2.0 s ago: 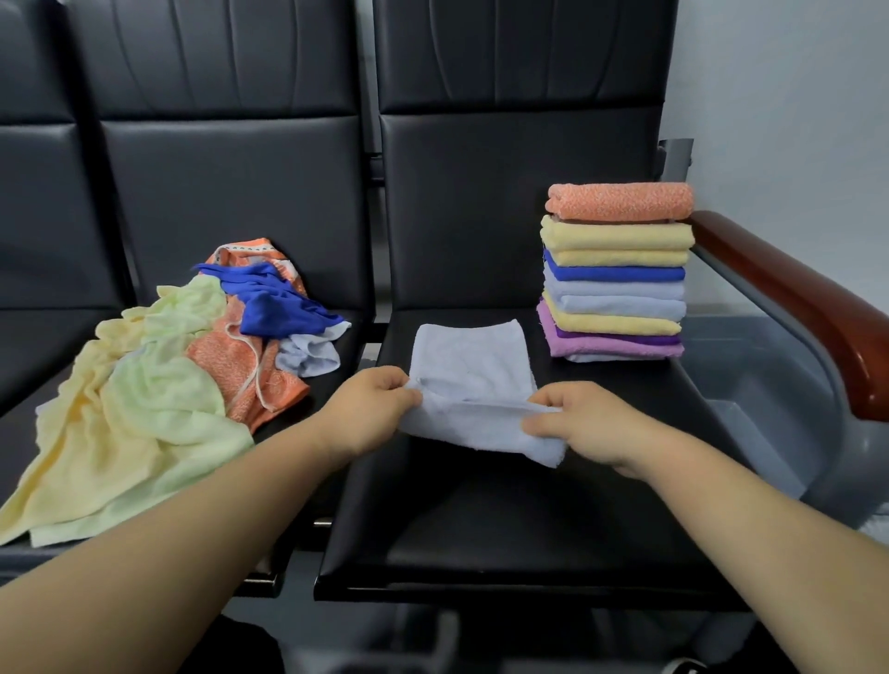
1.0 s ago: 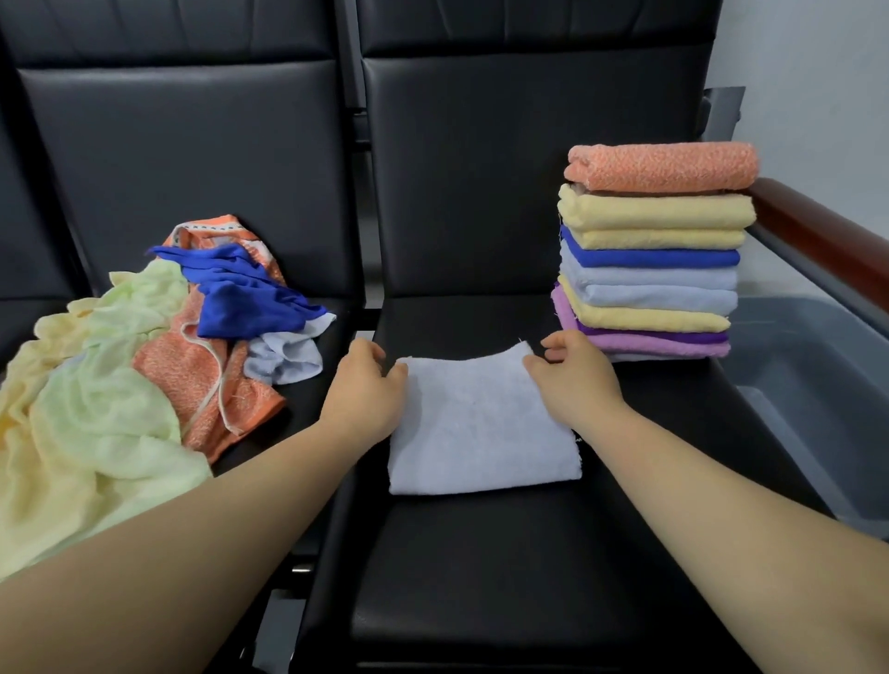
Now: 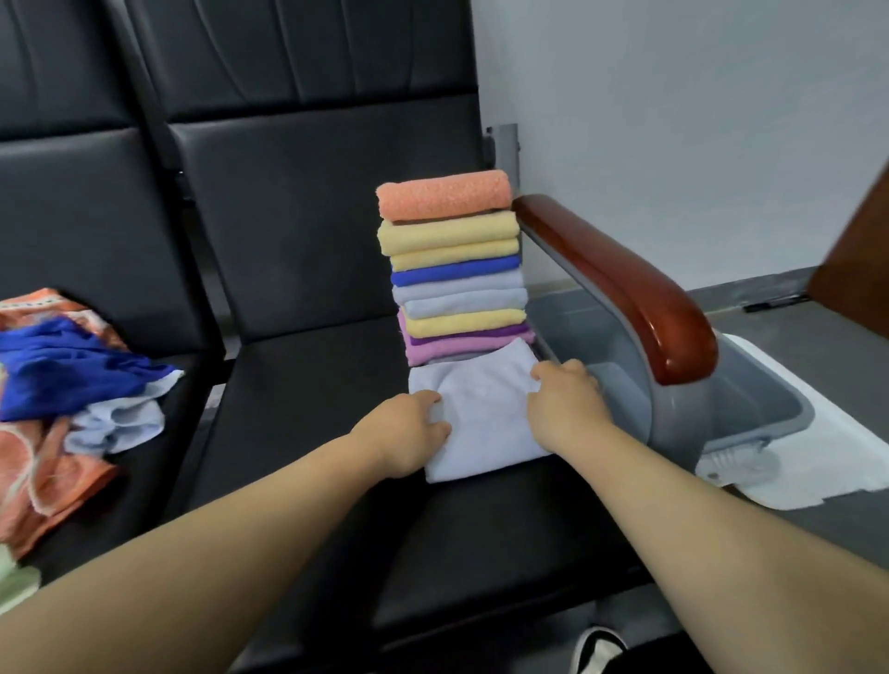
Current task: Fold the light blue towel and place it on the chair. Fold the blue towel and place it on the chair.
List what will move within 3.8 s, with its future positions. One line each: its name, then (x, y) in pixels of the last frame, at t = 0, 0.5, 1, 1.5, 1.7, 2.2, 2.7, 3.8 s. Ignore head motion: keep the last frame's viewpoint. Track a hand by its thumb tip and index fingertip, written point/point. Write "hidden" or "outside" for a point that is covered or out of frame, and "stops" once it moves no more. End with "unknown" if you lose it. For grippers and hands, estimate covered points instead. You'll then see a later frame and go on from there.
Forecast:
light blue towel: (483, 411) (394, 415) stops
dark blue towel: (67, 370) (67, 370) (67, 370) (75, 345) (189, 344) (310, 484) (303, 481) (272, 513)
left hand: (447, 419)/(435, 389) (233, 451)/(230, 430) outside (35, 395)/outside (142, 368)/(132, 379) (280, 397)/(277, 420) (284, 387)/(277, 404) (266, 485)/(259, 466)
right hand: (542, 394)/(538, 374) (305, 450)/(305, 426) (33, 406)/(59, 377) (26, 315)/(22, 329) (130, 257)/(101, 267) (353, 372)/(354, 375) (352, 376)/(356, 356) (344, 450)/(332, 448)

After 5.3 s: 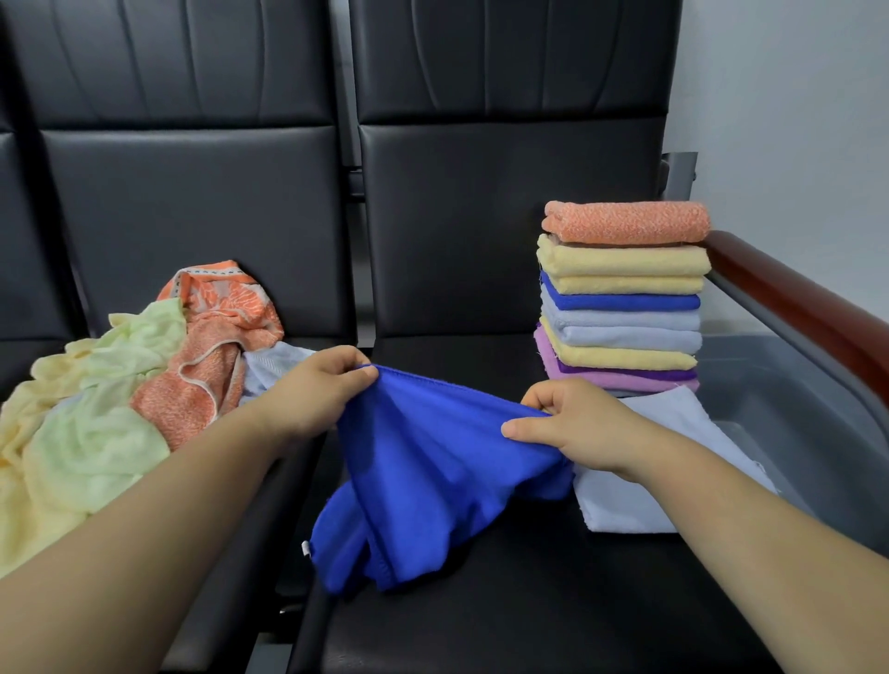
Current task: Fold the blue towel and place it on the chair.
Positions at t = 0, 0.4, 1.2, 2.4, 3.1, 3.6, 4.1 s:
dark blue towel: (428, 470) (411, 464) (392, 320) (432, 497) (437, 507) (438, 503) (439, 500)
left hand: (377, 369)/(373, 386) (316, 380)/(318, 395) (255, 257)/(274, 257) (305, 449)/(311, 461) (297, 430)/(304, 441) (296, 428)/(302, 444) (314, 423)/(309, 433)
right hand: (502, 427)/(531, 434) (537, 426)/(558, 433) (537, 253)/(537, 237) (510, 448)/(528, 466) (547, 423)/(569, 438) (536, 418)/(544, 429) (518, 413)/(543, 426)

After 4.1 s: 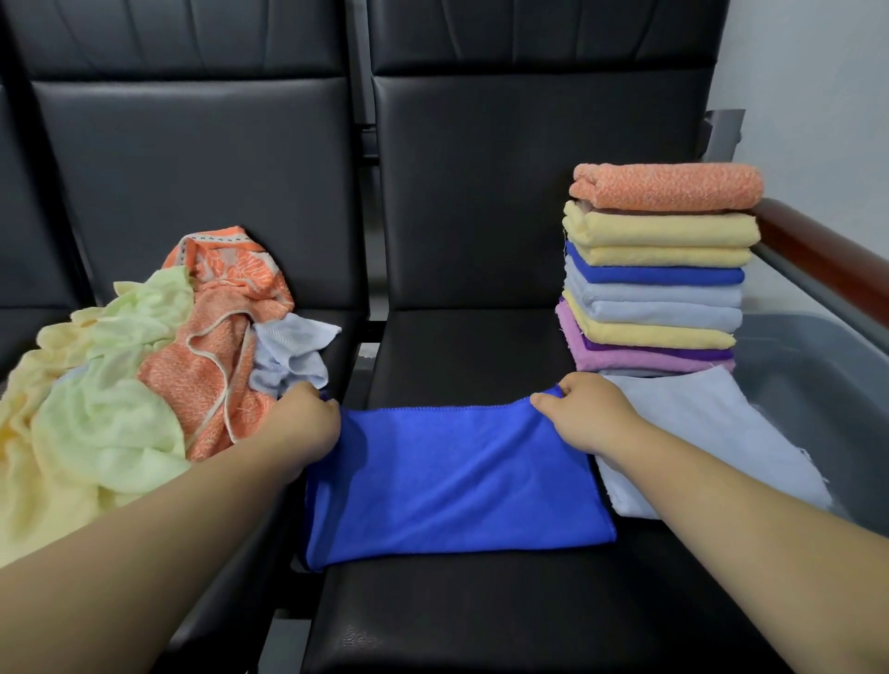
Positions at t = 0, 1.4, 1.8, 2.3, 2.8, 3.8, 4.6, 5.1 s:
dark blue towel: (457, 479) (473, 453) (474, 455) (497, 490) (489, 503) (457, 502) (443, 472) (593, 395)
left hand: (328, 398)/(322, 409) (470, 413)/(476, 375) (463, 441)/(436, 406) (456, 503)/(450, 455) (409, 562)/(423, 533) (364, 433)/(371, 425) (374, 438)/(363, 448) (477, 336)/(473, 352)
right hand: (541, 392)/(568, 406) (523, 468)/(529, 473) (530, 470)/(530, 466) (536, 512)/(524, 509) (490, 542)/(512, 542) (533, 433)/(527, 431) (488, 436)/(522, 449) (626, 353)/(629, 358)

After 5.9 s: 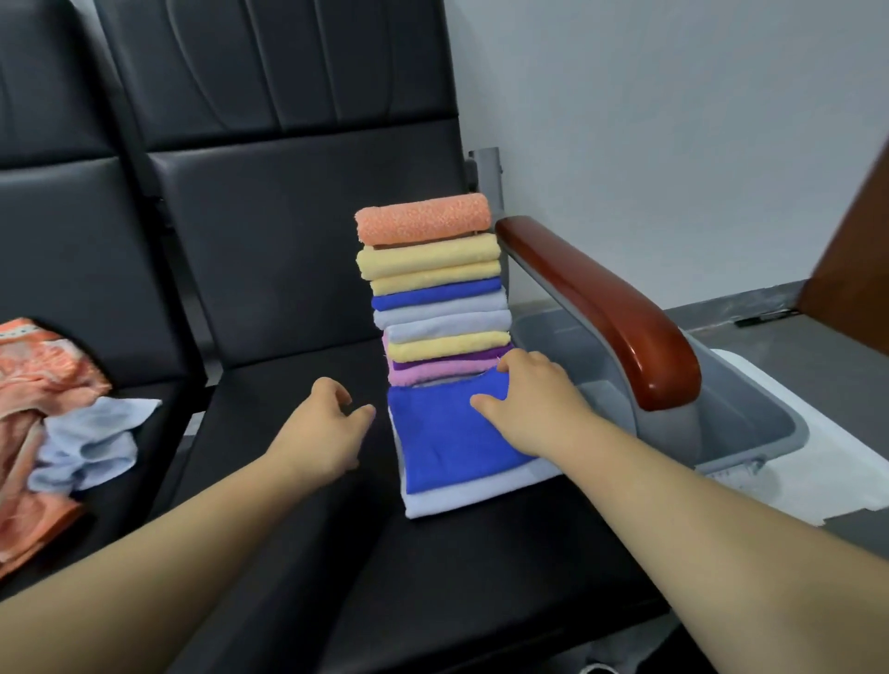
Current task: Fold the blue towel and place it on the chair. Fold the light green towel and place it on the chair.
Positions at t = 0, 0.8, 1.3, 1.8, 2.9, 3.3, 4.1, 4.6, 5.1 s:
dark blue towel: (463, 431) (375, 444) stops
light green towel: outside outside outside outside outside (79, 558) (237, 475) (232, 470) (233, 460)
left hand: (369, 403)/(346, 404) outside outside outside outside (191, 434)/(197, 429) (267, 467)/(257, 437) (242, 521)/(219, 525) (210, 489)/(217, 494)
right hand: (473, 394)/(500, 366) (44, 494)/(59, 480) outside outside outside (214, 507)/(266, 506) (278, 556)/(286, 526) (321, 484)/(318, 466) (311, 501)/(310, 500)

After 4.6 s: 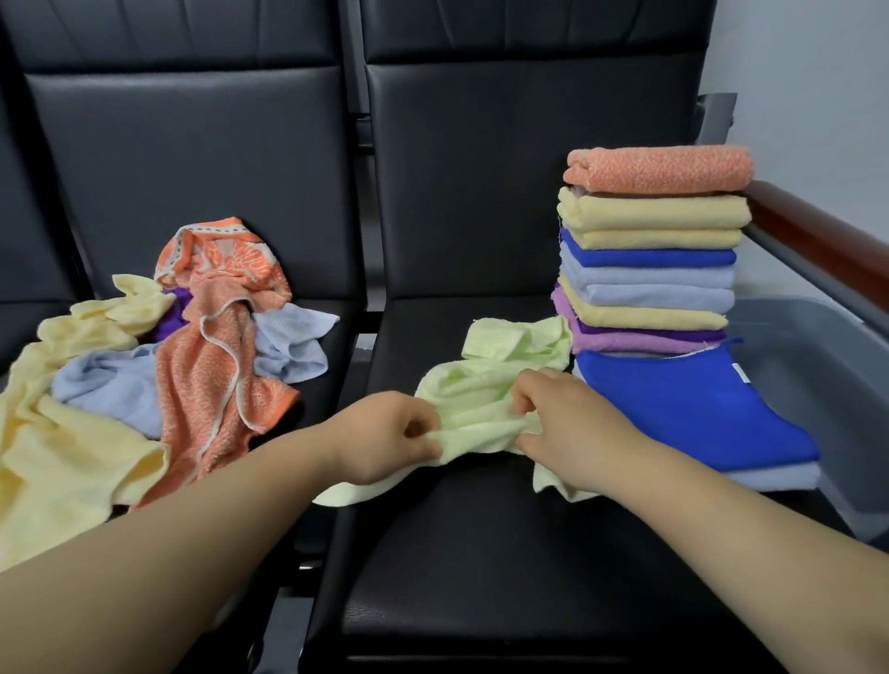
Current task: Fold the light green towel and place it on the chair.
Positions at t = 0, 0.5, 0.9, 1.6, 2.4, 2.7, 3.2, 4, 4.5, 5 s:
light green towel: (479, 403) (481, 394) (489, 407) (474, 396) (482, 400) (490, 394) (497, 394) (496, 379) (499, 386) (505, 387)
left hand: (440, 450)/(419, 448) (412, 412)/(425, 419) (444, 424)/(435, 425) (428, 394)/(395, 400) (433, 331)/(423, 344) (439, 413)/(421, 404) (441, 416)/(429, 398) (430, 349)/(430, 329) (441, 408)/(425, 398) (448, 395)/(449, 361)
right hand: (517, 433)/(522, 416) (504, 447)/(501, 446) (549, 401)/(518, 404) (510, 395)/(551, 398) (515, 432)/(524, 405) (521, 371)/(527, 372) (523, 369)/(529, 370) (518, 396)/(511, 366) (517, 377)/(519, 368) (528, 373)/(541, 372)

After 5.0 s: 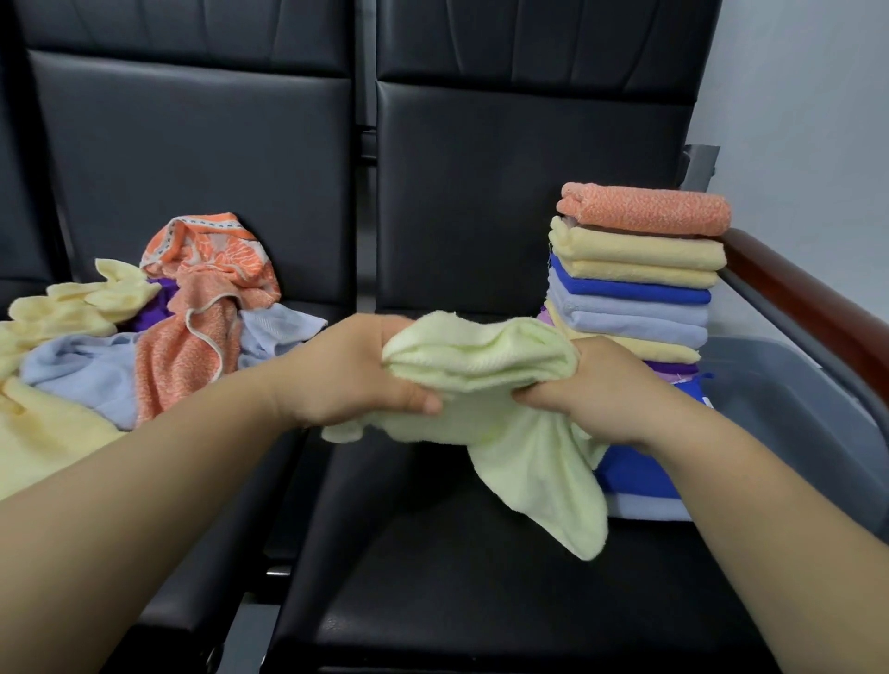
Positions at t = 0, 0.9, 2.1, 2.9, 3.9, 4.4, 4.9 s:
light green towel: (490, 403) (480, 402) (406, 328) (432, 225) (435, 481) (422, 522) (427, 526)
left hand: (434, 407)/(438, 373) (417, 393)/(412, 378) (338, 222)/(323, 180) (331, 189)/(312, 161) (396, 421)/(356, 431) (372, 395)/(332, 431) (369, 445)/(346, 449)
right hand: (513, 392)/(525, 392) (529, 399)/(565, 395) (526, 247)/(528, 234) (531, 197)/(558, 193) (472, 454)/(492, 457) (466, 427)/(484, 428) (487, 440)/(483, 448)

